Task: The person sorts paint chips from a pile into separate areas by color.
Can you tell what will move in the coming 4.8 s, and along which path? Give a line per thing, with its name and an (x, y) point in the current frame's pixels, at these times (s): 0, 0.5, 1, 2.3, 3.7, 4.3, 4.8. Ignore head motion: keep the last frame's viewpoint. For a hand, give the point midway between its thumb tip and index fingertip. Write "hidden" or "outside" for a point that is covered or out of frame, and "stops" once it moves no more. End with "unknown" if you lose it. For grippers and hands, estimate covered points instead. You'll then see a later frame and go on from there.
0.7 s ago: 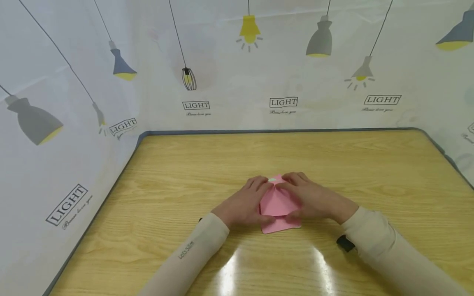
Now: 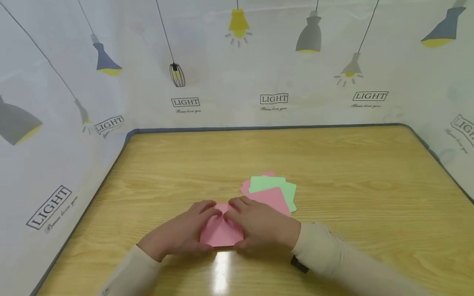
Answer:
pink paint chip: (221, 225) (207, 229) (209, 229) (200, 216) (200, 216) hidden hidden
pink paint chip: (271, 202) (271, 202) (271, 202) (266, 209) (216, 222) (211, 224) (216, 228)
left hand: (220, 226) (208, 228) (210, 228) (259, 211) (216, 222) (210, 219) (219, 212)
right hand: (232, 227) (215, 232) (219, 231) (269, 207) (220, 221) (215, 225) (221, 225)

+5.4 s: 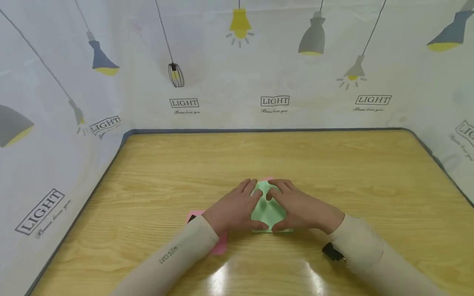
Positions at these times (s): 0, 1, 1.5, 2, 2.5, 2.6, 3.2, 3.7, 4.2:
green paint chip: (269, 206) (272, 203) (274, 202) (297, 205) (334, 224) stops
green paint chip: hidden hidden hidden (268, 199) (268, 199) (268, 199) (268, 199) (268, 199) (280, 209)
left hand: (263, 207) (268, 203) (268, 202) (286, 206) (317, 226) (318, 227) (316, 226) (289, 208) (270, 207)
right hand: (268, 213) (272, 203) (272, 201) (297, 207) (331, 228) (333, 228) (331, 227) (314, 210) (276, 206)

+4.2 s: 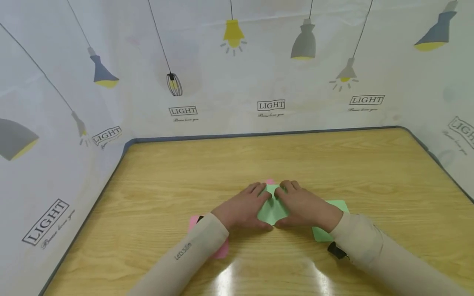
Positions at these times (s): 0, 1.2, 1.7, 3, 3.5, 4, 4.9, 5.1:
green paint chip: (272, 206) (270, 205) (273, 206) (345, 220) (347, 219) (345, 218) (338, 227) (338, 227)
left hand: (270, 208) (271, 207) (270, 208) (325, 223) (324, 221) (325, 221) (283, 200) (272, 206)
right hand: (275, 208) (272, 205) (274, 206) (329, 223) (330, 223) (330, 223) (293, 205) (281, 207)

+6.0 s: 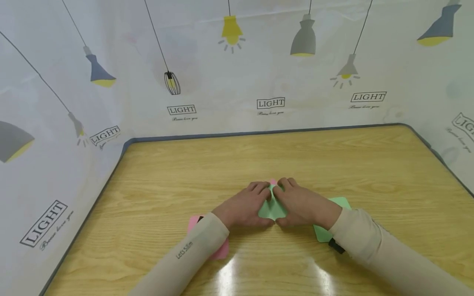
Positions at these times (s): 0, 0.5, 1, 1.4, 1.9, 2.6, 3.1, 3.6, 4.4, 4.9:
green paint chip: (273, 204) (273, 204) (282, 204) (306, 210) (340, 218) (342, 221) (341, 221) (334, 227) stops
left hand: (270, 207) (271, 207) (276, 207) (293, 213) (323, 219) (330, 221) (328, 221) (296, 200) (279, 203) (280, 200)
right hand: (275, 204) (274, 206) (283, 206) (303, 209) (329, 219) (334, 222) (333, 222) (311, 200) (281, 205) (281, 202)

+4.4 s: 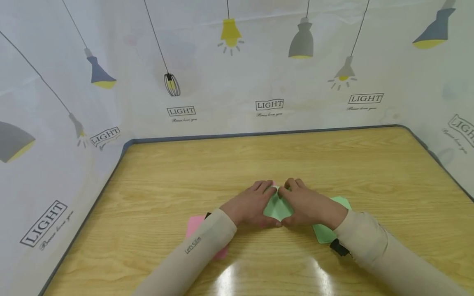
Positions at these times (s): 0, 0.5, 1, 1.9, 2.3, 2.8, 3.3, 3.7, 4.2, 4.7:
green paint chip: (278, 206) (279, 204) (294, 202) (337, 221) (335, 221) (332, 222) (321, 227) stops
left hand: (278, 203) (278, 200) (289, 202) (327, 221) (324, 221) (308, 212) (271, 205) (263, 200) (264, 198) (260, 196)
right hand: (279, 205) (279, 202) (293, 204) (332, 223) (331, 222) (326, 217) (282, 198) (267, 198) (265, 195) (262, 195)

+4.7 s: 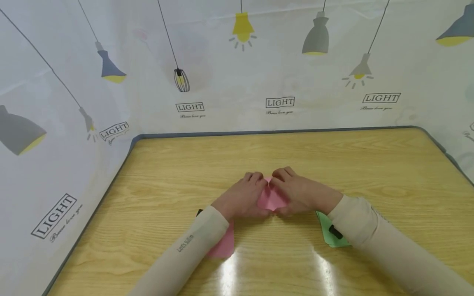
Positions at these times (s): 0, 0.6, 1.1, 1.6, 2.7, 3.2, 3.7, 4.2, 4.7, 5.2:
pink paint chip: (272, 197) (252, 207) (225, 226) (222, 230) (232, 234) stops
pink paint chip: hidden (281, 195) (281, 195) (281, 195) (281, 195) (280, 195) (279, 195) (279, 199) (274, 199) (252, 211)
left hand: (269, 196) (246, 208) (223, 221) (223, 220) (251, 201) (274, 196) (272, 195) (271, 195) (270, 197) (247, 212)
right hand: (271, 195) (249, 207) (225, 224) (225, 224) (257, 202) (275, 193) (276, 194) (276, 198) (272, 196) (248, 209)

